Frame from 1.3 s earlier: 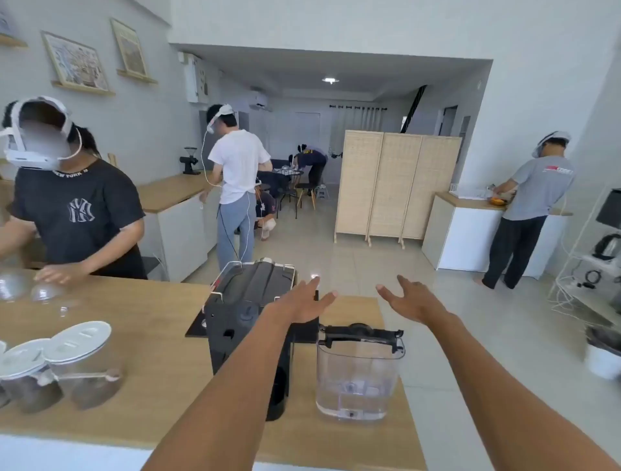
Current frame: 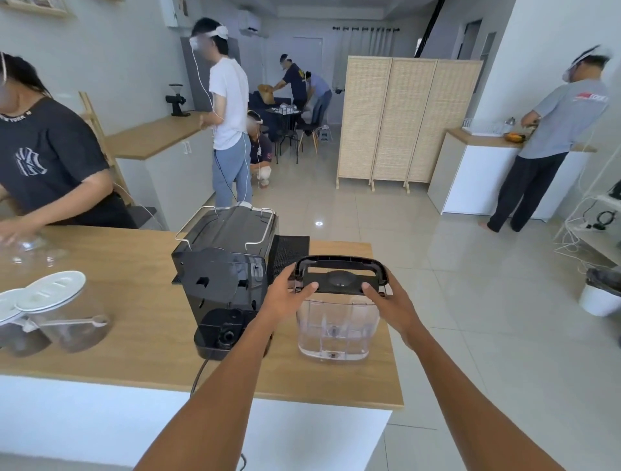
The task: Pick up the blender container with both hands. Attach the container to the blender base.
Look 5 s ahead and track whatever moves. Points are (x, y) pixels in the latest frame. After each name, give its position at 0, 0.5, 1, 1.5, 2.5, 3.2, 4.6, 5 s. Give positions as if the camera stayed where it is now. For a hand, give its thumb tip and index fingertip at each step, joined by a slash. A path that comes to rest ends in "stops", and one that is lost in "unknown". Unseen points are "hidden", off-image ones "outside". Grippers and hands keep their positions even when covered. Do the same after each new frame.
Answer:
clear plastic container with black lid and handle: (338, 313) (338, 316) (338, 314) (339, 313) (337, 314) (338, 312) (199, 289) (189, 288)
left hand: (317, 286)/(301, 267) (319, 293)/(291, 272) (315, 279)/(303, 259) (306, 257)/(307, 263) (309, 289)/(299, 265) (322, 314)/(301, 265) (186, 284)/(164, 245) (180, 277)/(160, 242)
right hand: (362, 284)/(370, 266) (363, 292)/(378, 266) (371, 279)/(378, 262) (376, 256)/(374, 252) (369, 290)/(376, 266) (356, 314)/(379, 274) (237, 293)/(267, 255) (227, 281)/(257, 247)

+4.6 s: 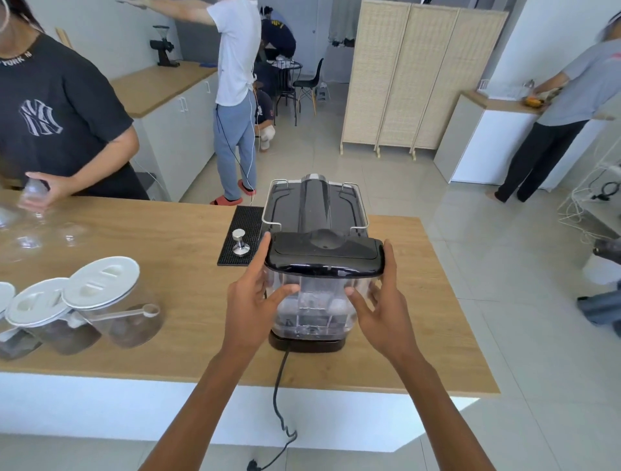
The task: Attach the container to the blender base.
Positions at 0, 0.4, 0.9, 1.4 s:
left hand: (297, 280)/(261, 231) (288, 271)/(255, 227) (292, 281)/(260, 238) (288, 288)/(258, 245)
right hand: (349, 287)/(384, 242) (340, 275)/(374, 234) (342, 280)/(373, 239) (341, 287)/(372, 250)

